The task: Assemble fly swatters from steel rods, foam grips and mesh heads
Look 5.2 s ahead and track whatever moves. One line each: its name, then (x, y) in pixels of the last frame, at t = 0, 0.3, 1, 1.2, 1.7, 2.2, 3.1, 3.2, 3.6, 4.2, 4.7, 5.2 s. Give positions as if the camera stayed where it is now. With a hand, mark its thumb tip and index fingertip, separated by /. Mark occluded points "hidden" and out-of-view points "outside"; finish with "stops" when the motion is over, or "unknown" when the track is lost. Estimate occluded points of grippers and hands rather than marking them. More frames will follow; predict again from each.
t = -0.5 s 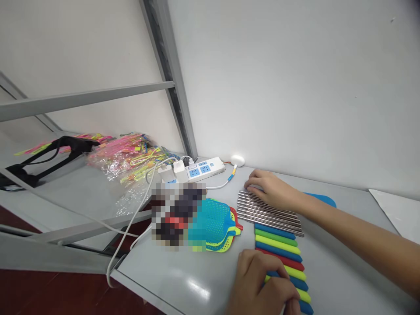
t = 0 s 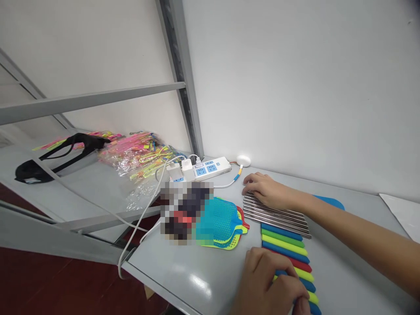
blue mesh swatter head: (330, 202) (330, 202) (330, 202) (330, 202) (330, 202) (330, 202) (326, 215) (326, 215) (330, 215) (335, 214) (328, 212) (316, 212)
blue foam grip: (265, 193) (265, 193) (265, 193) (265, 193) (265, 193) (265, 193) (262, 188) (262, 189) (266, 181) (389, 145) (384, 152) (356, 151)
steel rod: hidden hidden hidden hidden hidden hidden (294, 197) (294, 197) (320, 195) (391, 190) (380, 186) (352, 186)
left hand: (289, 293)/(304, 298) (288, 292)/(304, 298) (288, 293)/(306, 297) (288, 292)/(306, 296) (281, 288)/(299, 295) (250, 217)/(241, 204) (261, 190)/(252, 186) (261, 190)/(252, 185) (260, 191)/(252, 190) (260, 176)/(255, 169) (268, 195)/(261, 198) (254, 193)/(249, 187)
right hand: (253, 191)/(242, 197) (254, 194)/(240, 199) (253, 200)/(240, 208) (254, 204)/(241, 213) (255, 205)/(242, 213) (291, 208)/(281, 191) (302, 191)/(297, 196) (296, 189)/(292, 194) (282, 190)/(283, 190) (380, 167)/(373, 162) (348, 187)/(349, 198) (327, 187)/(331, 199)

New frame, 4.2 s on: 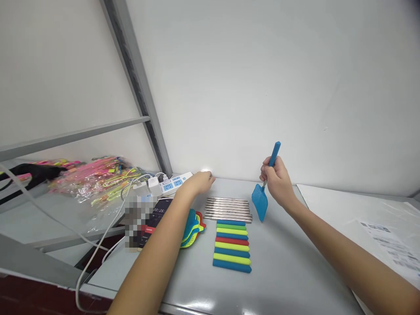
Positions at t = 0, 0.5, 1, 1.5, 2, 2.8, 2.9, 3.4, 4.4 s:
blue mesh swatter head: (260, 202) (260, 202) (252, 204) (250, 204) (262, 197) outside outside (172, 294) (198, 242)
blue foam grip: (274, 155) (278, 159) (265, 160) (263, 160) (311, 151) outside outside outside hidden
steel rod: (266, 179) (269, 178) (259, 181) (257, 181) (283, 176) outside outside (234, 309) (254, 275)
left hand: (214, 185)/(213, 180) (215, 197)/(214, 201) (209, 198)/(208, 195) (217, 199)/(212, 192) (210, 192)/(210, 188) outside/(258, 296) outside/(220, 286) (137, 278)/(144, 267) (227, 263)/(243, 255)
right hand: (267, 168)/(264, 165) (261, 183)/(264, 189) (252, 185)/(255, 192) (249, 185)/(253, 193) (267, 179)/(268, 189) outside outside outside/(284, 312) (265, 289)/(255, 291)

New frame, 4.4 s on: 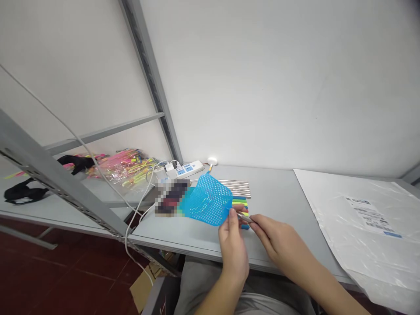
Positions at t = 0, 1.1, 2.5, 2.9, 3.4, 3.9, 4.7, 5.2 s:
blue mesh swatter head: (209, 201) (202, 230) (194, 202) (194, 198) stops
blue foam grip: hidden hidden hidden hidden (254, 224) (282, 239) (293, 215) (276, 256)
steel rod: (248, 220) (226, 241) (207, 194) (210, 192) (282, 197) (302, 210) (325, 190) (316, 209)
left hand: (229, 211)/(241, 209) (210, 234)/(223, 224) (193, 225)/(191, 210) (192, 225)/(189, 209) (253, 228)/(258, 233) (281, 239)/(276, 265) (296, 215)/(293, 229) (277, 237)/(264, 258)
right hand: (255, 226)/(249, 231) (229, 244)/(220, 235) (204, 199)/(206, 199) (208, 195)/(213, 198) (273, 189)/(276, 216) (290, 197)/(297, 222) (327, 170)/(318, 195) unknown

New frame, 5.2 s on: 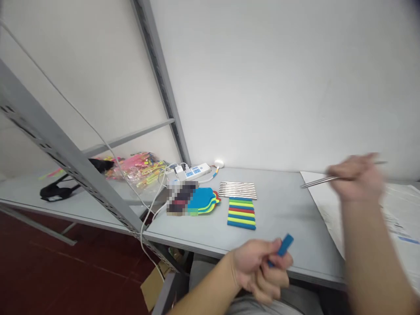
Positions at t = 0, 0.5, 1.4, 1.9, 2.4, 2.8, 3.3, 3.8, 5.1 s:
blue foam grip: (281, 251) (235, 235) (244, 228) stops
steel rod: (322, 208) (314, 225) (289, 227) (296, 224) (298, 223) (288, 226) (288, 227) (287, 228) (283, 211)
left hand: (282, 233)/(270, 253) (233, 231)/(231, 228) (239, 229)/(245, 228) (237, 228)/(241, 226) (236, 228)/(240, 223) (238, 229)/(241, 220) stops

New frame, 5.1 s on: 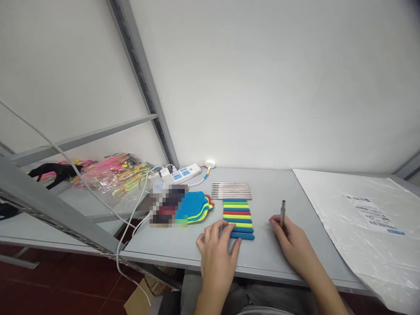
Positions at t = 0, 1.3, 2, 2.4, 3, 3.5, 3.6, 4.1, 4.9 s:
steel rod: (283, 215) (231, 181) stops
left hand: (234, 238)/(236, 227) (239, 236)/(235, 228) (232, 237)/(235, 227) (236, 239)/(233, 222) (244, 230)/(247, 218) (295, 232)/(290, 216) (296, 234)/(288, 216) (301, 244)/(294, 225) (207, 230)/(212, 225)
right hand: (273, 220)/(271, 224) (232, 180)/(232, 182) (259, 203)/(253, 200) (272, 250)/(273, 222) (275, 246)/(274, 221) (300, 228)/(297, 213) (298, 228)/(297, 213) (294, 230)/(295, 214) (295, 232)/(295, 217)

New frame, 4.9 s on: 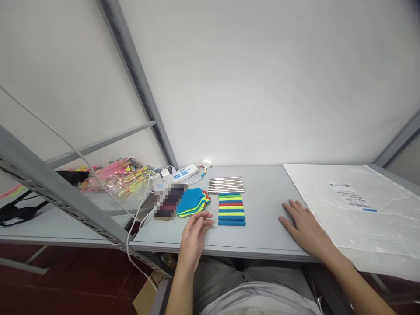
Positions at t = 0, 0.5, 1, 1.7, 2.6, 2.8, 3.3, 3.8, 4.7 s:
blue foam grip: (232, 223) (232, 223) (232, 223) (232, 225) (241, 231) (240, 231) (239, 228) (238, 222) (249, 216)
steel rod: (226, 178) (226, 178) (226, 178) (226, 178) (226, 177) (228, 170) (257, 176) (292, 190) (305, 184)
left hand: (203, 217)/(208, 214) (208, 210)/(213, 210) (219, 223)/(222, 216) (226, 231)/(227, 226) (235, 236)/(234, 232) (233, 234)/(234, 232) (232, 229)/(234, 230) (231, 221)/(234, 224) (249, 213)/(248, 215)
right hand: (282, 217)/(283, 205) (282, 218)/(283, 205) (282, 218)/(283, 206) (225, 176)/(226, 178) (223, 179)/(223, 177) (226, 173)/(227, 173) (256, 177)/(256, 180) (288, 194)/(285, 194) (299, 182)/(294, 183)

